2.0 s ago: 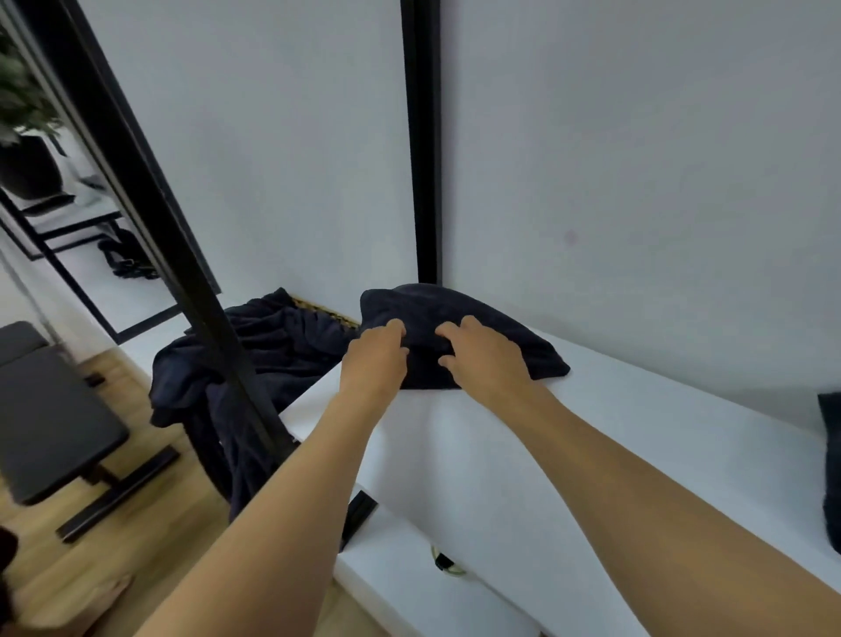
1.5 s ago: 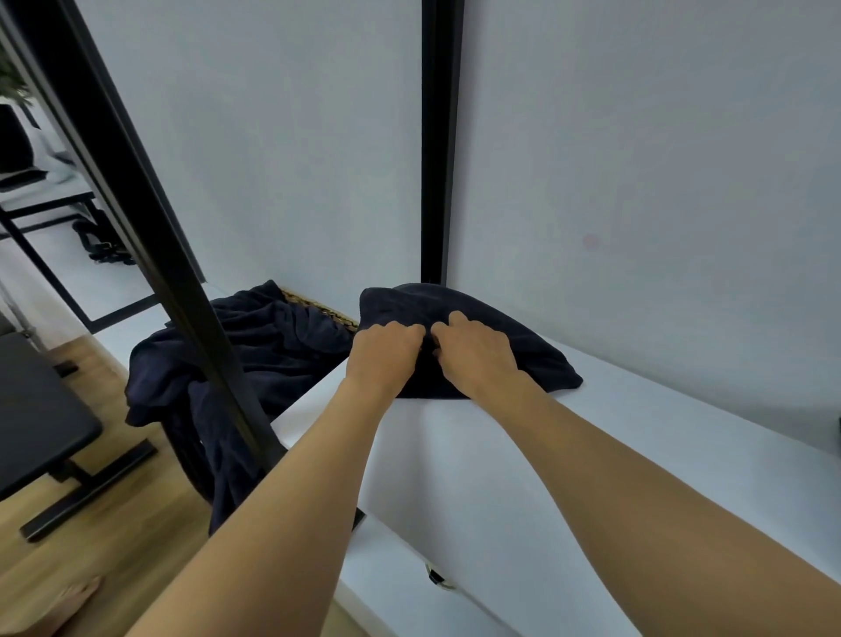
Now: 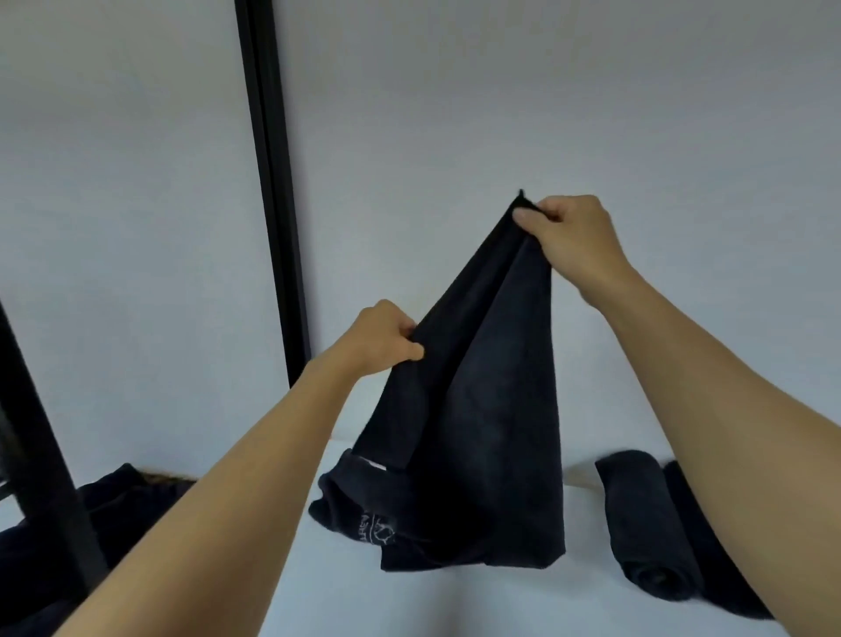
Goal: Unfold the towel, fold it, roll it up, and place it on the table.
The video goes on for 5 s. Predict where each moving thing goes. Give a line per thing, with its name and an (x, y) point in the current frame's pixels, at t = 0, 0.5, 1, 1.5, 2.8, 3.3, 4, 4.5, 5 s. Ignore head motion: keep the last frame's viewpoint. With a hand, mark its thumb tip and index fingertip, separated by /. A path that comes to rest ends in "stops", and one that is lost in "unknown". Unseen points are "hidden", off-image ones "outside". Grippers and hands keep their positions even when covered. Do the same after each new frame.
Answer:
dark navy towel: (473, 433) (485, 277) (476, 161) (481, 409) (450, 596) (451, 599) (455, 326) (466, 452) (437, 356)
left hand: (412, 350)/(402, 356) (354, 71)/(361, 55) outside (269, 108)/(276, 109) (388, 427)/(391, 429) (387, 468)/(383, 468) (321, 234)/(311, 228) (323, 259)/(320, 254) (267, 285)/(263, 275)
right hand: (526, 206)/(527, 232) (662, 40)/(653, 40) outside outside (560, 455)/(565, 466) (546, 503)/(563, 503) (609, 253)/(612, 241) (621, 264)/(612, 244) (625, 337)/(617, 304)

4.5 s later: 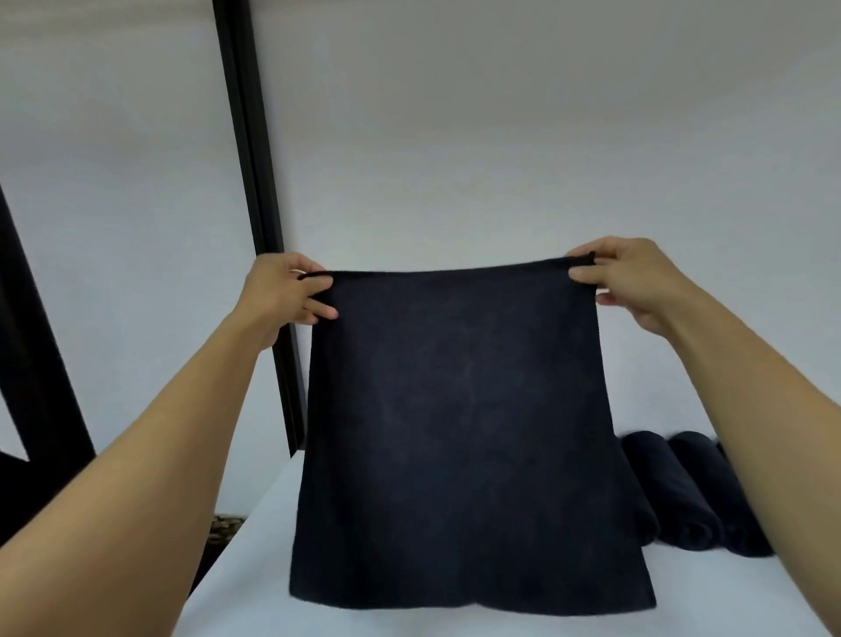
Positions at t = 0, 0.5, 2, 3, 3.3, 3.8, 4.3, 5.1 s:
dark navy towel: (463, 440) (437, 360) (449, 539) (445, 585) (439, 577) (443, 573) (440, 566) (445, 544)
left hand: (327, 283)/(323, 278) (292, 308)/(290, 300) (408, 483)/(395, 461) outside outside (397, 627)/(389, 630) outside (404, 566)/(407, 568)
right hand: (573, 273)/(565, 258) (582, 330)/(575, 305) (485, 498)/(489, 475) (516, 620)/(533, 573) outside (513, 632)/(500, 634) outside/(512, 632) (480, 611)/(478, 582)

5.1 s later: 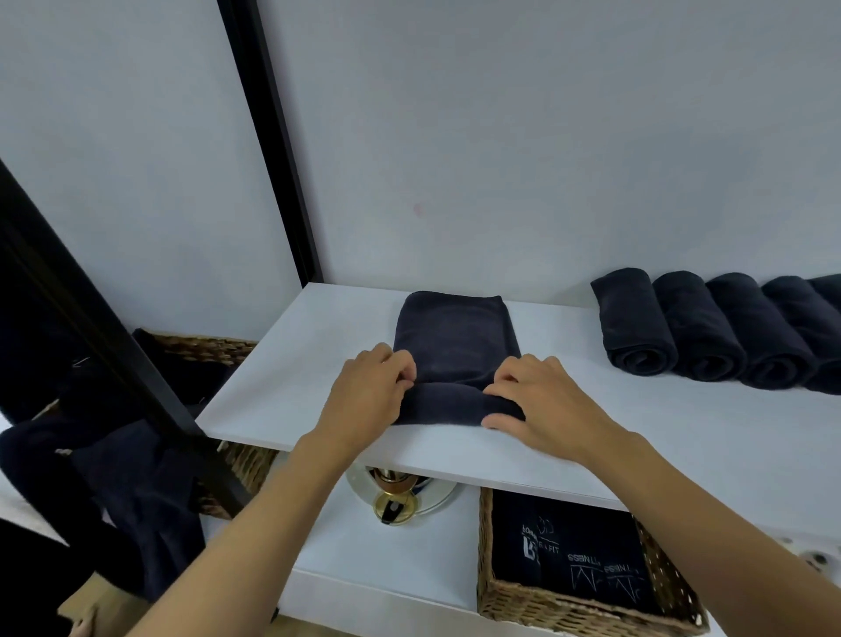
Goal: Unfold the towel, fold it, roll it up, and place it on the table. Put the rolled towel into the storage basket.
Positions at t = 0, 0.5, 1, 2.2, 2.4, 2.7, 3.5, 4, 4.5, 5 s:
dark navy towel: (453, 361) (453, 345) (456, 335) (445, 313) (442, 309) (451, 291) (579, 299) (584, 307) (602, 341) (602, 341)
wicker storage basket: (578, 565) (578, 565) (578, 565) (578, 565) (578, 565) (578, 565) (578, 565) (578, 565) (578, 565) (574, 544)
left hand: (412, 377)/(414, 379) (426, 365)/(434, 363) (445, 347)/(441, 344) (450, 309)/(448, 307) (446, 290)/(441, 294) (443, 294)/(435, 318) (608, 320)/(578, 305) (624, 338)/(575, 317) (538, 491)/(551, 501) (509, 543)/(488, 520)
right hand: (483, 415)/(483, 395) (473, 380)/(466, 358) (469, 352)/(466, 345) (454, 302)/(456, 299) (449, 305)/(453, 296) (452, 279)/(459, 291) (588, 294)/(585, 286) (600, 301)/(593, 286) (732, 487)/(708, 479) (704, 581)/(711, 576)

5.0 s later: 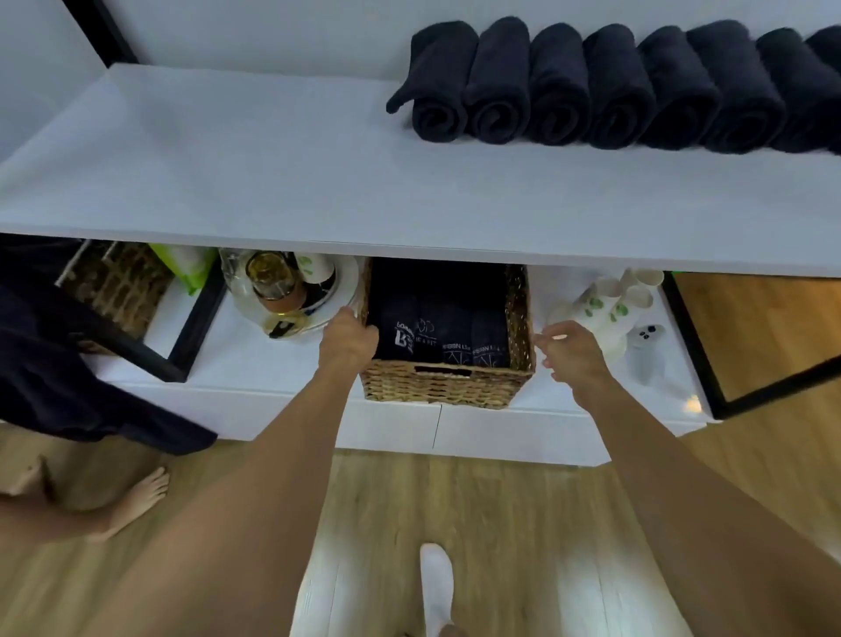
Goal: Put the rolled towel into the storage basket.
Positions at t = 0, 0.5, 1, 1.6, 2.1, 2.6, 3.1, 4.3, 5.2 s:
dark navy towel: (438, 81) (438, 81) (438, 81) (438, 81) (438, 81) (438, 81) (438, 81) outside outside
wicker storage basket: (447, 335) (444, 338) (405, 427) outside (111, 207) (165, 90) (157, 60) stops
left hand: (368, 327)/(353, 313) (369, 314)/(354, 307) (265, 413)/(267, 401) unknown
right hand: (533, 335)/(541, 333) (521, 314)/(529, 314) (526, 401)/(529, 403) unknown

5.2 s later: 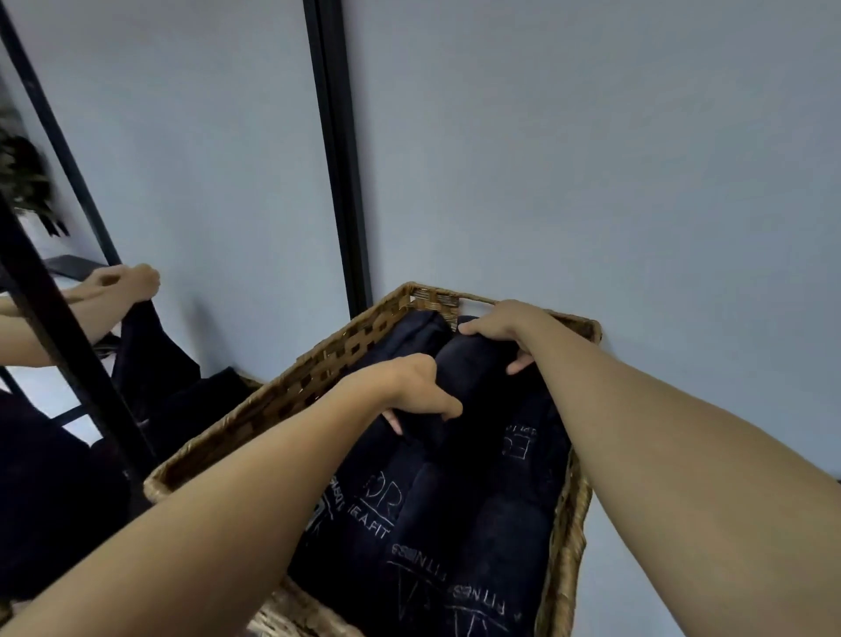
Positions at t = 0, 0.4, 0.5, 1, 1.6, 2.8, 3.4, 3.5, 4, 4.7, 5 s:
dark navy towel: (468, 374) (466, 380) (462, 384) (458, 379) (436, 379) stops
rolled navy towel: hidden hidden hidden hidden (777, 570) (595, 334) (527, 391) (525, 392) (525, 394) (515, 389) (492, 408)
left hand: (454, 417)/(438, 412) (460, 425)/(441, 364) (463, 426)/(439, 374) (467, 401)/(427, 388) (815, 533)/(757, 486) (622, 387)/(581, 333) (534, 441)/(493, 374) (530, 439)/(497, 367) (496, 431)/(490, 346) (524, 437)/(495, 359) (555, 343)/(530, 347)
right hand: (458, 329)/(489, 334) (448, 337)/(465, 316) (452, 330)/(464, 311) (451, 341)/(450, 343) (792, 482)/(810, 492) (603, 276)/(606, 300) (498, 362)/(518, 361) (497, 358)/(513, 355) (483, 347)/(496, 345) (505, 355)/(510, 353) (636, 320)/(627, 307)

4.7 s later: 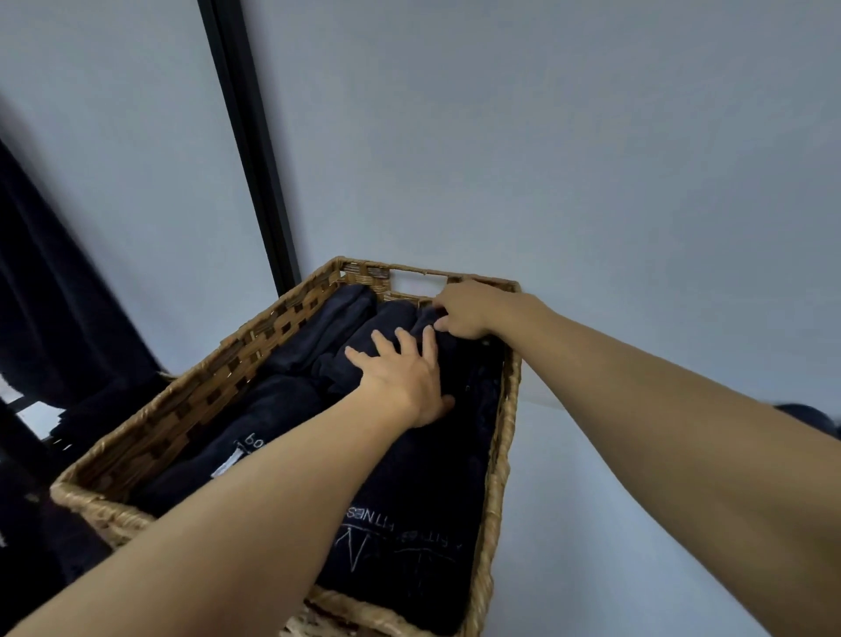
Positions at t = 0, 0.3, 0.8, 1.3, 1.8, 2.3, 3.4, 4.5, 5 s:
rolled navy towel: (449, 352) (429, 370) (426, 357) stops
rolled navy towel: (725, 511) (725, 511) (752, 482) (731, 464) (544, 279) (486, 341) (489, 368) (480, 325) (480, 325)
left hand: (459, 393)/(428, 324) (479, 301)/(458, 308) (822, 523)/(769, 482) (780, 463)/(747, 440) (586, 299)/(562, 277) (503, 381)/(468, 329) (468, 417)/(456, 406) (673, 390)/(642, 385) outside
right hand: (437, 320)/(442, 317) (547, 274)/(540, 264) (732, 423)/(762, 434) (723, 420)/(738, 428) (535, 233)/(542, 242) (456, 307)/(466, 289) (455, 334)/(464, 318) (707, 358)/(707, 342) (797, 436)/(817, 435)

